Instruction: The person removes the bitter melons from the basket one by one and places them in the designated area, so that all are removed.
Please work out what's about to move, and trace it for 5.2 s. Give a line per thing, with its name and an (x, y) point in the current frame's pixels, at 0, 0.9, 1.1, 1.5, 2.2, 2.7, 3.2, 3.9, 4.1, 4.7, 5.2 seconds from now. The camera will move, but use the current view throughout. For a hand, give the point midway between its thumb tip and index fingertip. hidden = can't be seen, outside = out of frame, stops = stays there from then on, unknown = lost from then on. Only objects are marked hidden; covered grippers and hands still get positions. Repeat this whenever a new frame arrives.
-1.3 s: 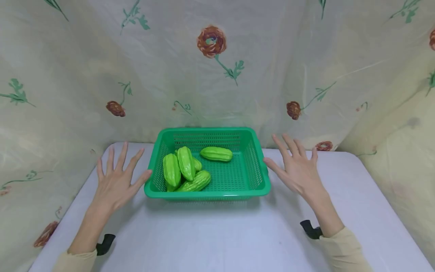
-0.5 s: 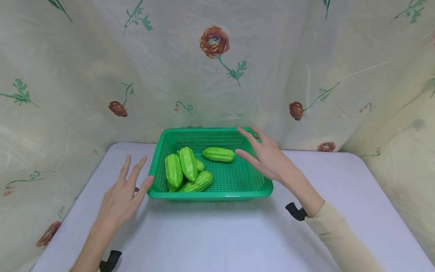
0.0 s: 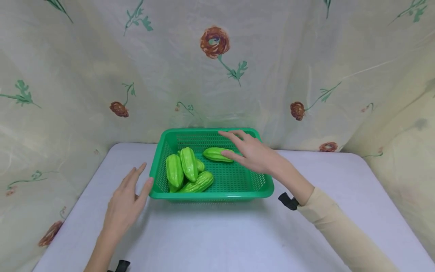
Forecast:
green bitter melon: (189, 164) (189, 164) (189, 164) (189, 164) (189, 164) (189, 164) (188, 165) (191, 153) (194, 154) (237, 150) (263, 151)
left hand: (158, 168) (168, 173) (170, 173) (172, 174) (175, 175) stops
right hand: (226, 141) (204, 144) (197, 145) (194, 144) (192, 143) (192, 147) (191, 152) (194, 140) (198, 139) (240, 135) (268, 137)

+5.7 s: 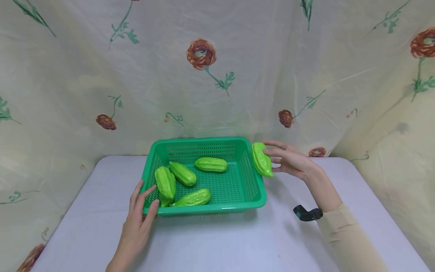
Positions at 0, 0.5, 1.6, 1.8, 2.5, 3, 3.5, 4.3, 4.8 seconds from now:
right hand: (266, 146) (268, 147) (265, 155) (264, 155) (264, 155) (266, 150) (261, 137) (221, 134) (201, 139)

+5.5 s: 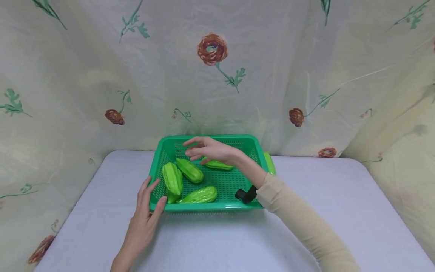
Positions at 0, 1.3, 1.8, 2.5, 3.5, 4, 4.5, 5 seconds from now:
green bitter melon: (173, 179) (173, 179) (173, 179) (174, 178) (182, 166) (196, 157) (216, 152) (237, 151)
right hand: (192, 148) (179, 164) (178, 165) (179, 163) (189, 151) (202, 143) (222, 138) (242, 138)

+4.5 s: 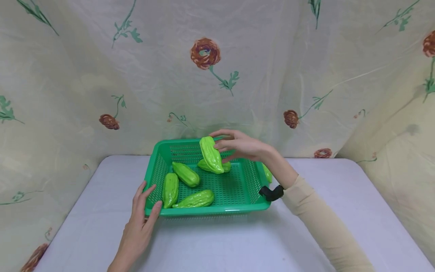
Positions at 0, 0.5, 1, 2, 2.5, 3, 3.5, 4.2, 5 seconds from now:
green bitter melon: (211, 155) (232, 154) (248, 152) (267, 154) (278, 157) (280, 163) (278, 167) stops
right hand: (217, 141) (238, 140) (254, 141) (273, 143) (282, 146) (282, 151) (281, 155) (281, 156) (282, 142)

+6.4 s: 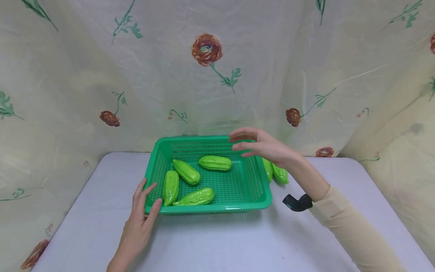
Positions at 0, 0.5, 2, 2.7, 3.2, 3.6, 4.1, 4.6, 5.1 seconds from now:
right hand: (235, 142) (213, 153) (197, 173) (202, 184) (203, 188) (204, 190) (204, 191) (204, 190) (205, 187)

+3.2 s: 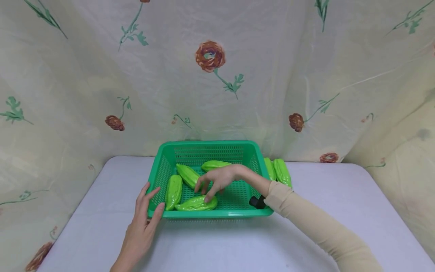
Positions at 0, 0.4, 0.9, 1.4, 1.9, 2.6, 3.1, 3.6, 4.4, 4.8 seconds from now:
green bitter melon: (198, 203) (198, 203) (198, 204) (199, 202) (199, 201) (207, 191) (217, 184) (230, 174) (253, 162) (265, 159)
right hand: (206, 193) (206, 194) (206, 195) (207, 195) (208, 191) (217, 182) (227, 175) (241, 168) (264, 159) (275, 158)

